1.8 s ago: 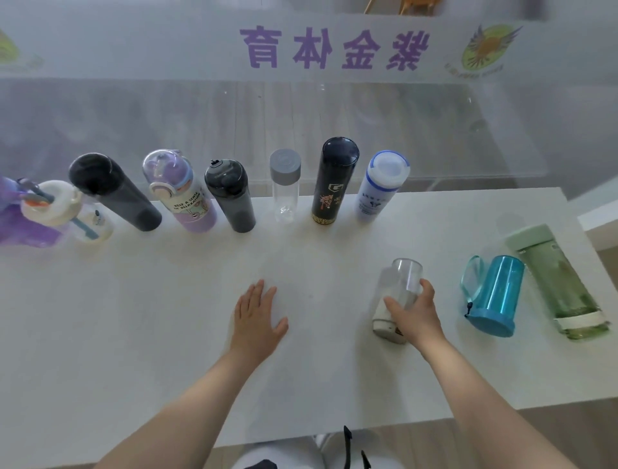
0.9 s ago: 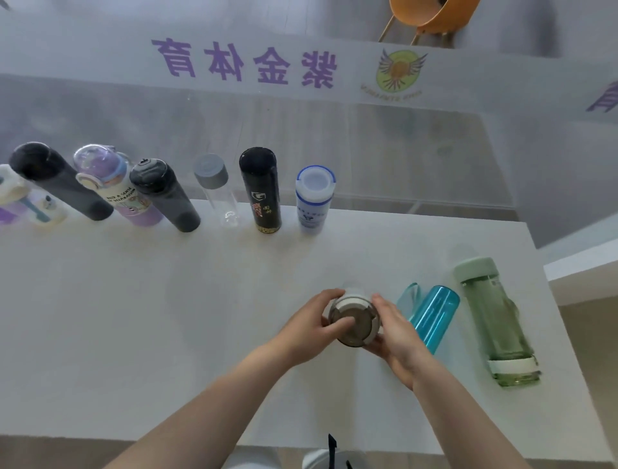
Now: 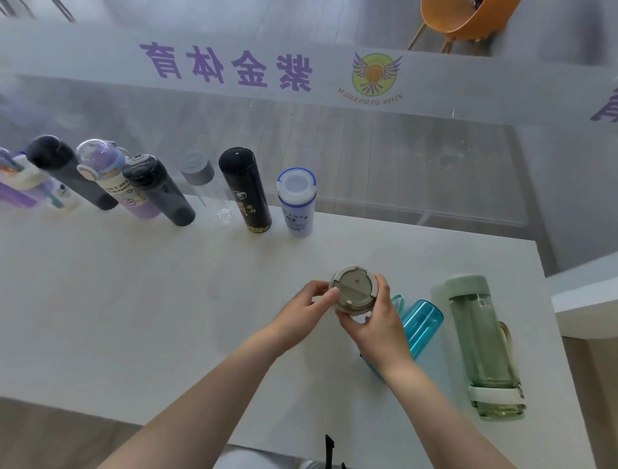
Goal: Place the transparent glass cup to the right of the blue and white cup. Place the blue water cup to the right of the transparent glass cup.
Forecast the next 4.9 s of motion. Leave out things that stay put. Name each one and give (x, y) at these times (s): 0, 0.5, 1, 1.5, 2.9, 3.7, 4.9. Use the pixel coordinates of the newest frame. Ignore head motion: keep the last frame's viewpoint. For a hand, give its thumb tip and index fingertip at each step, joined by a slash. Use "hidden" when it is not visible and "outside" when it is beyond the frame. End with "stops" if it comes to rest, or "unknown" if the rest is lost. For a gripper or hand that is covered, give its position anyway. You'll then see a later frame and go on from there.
transparent glass cup with beige lid: (353, 291) (354, 245) (350, 212) (348, 208) stops
teal blue water cup: (413, 335) (413, 335) (413, 335) (413, 335) (413, 335) (386, 336) (397, 247)
left hand: (336, 290)/(335, 290) (277, 313)/(275, 292) (272, 318)/(274, 293) (270, 318)/(273, 292) (336, 342)/(340, 318) (379, 335)/(380, 311) (289, 315)/(290, 292)
right hand: (335, 310)/(366, 274) (340, 261)/(366, 227) (338, 225)/(359, 193) (336, 220)/(358, 187) (433, 362)/(405, 321) (383, 359)/(404, 317) (380, 261)/(399, 245)

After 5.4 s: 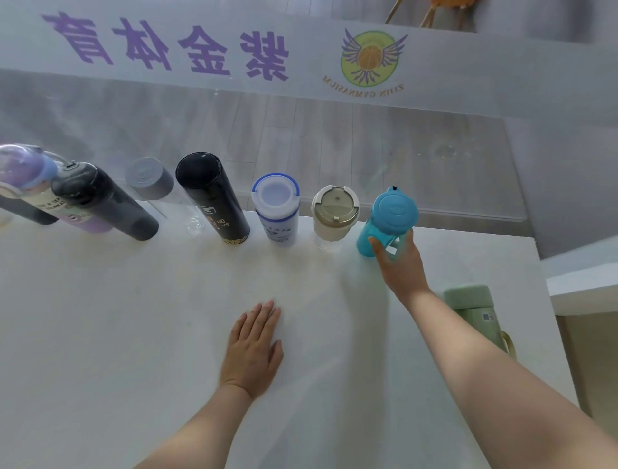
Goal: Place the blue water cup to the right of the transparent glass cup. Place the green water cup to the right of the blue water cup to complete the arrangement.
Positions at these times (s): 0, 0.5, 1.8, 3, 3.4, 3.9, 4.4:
green water bottle: (483, 334) (483, 334) (467, 345) (500, 318) (488, 307) (468, 300) (468, 300)
left hand: (276, 341)/(276, 311) (277, 343)/(276, 312) (357, 405)/(351, 364) (414, 425)/(392, 363) (399, 420)/(387, 373) (386, 409)/(380, 369) (361, 353)/(347, 321)
right hand: (371, 239)/(389, 223) (368, 240)/(389, 225) (493, 434)/(540, 397) (603, 395)/outside (576, 355)/(616, 307) (500, 361)/(540, 314) (480, 349)/(505, 320)

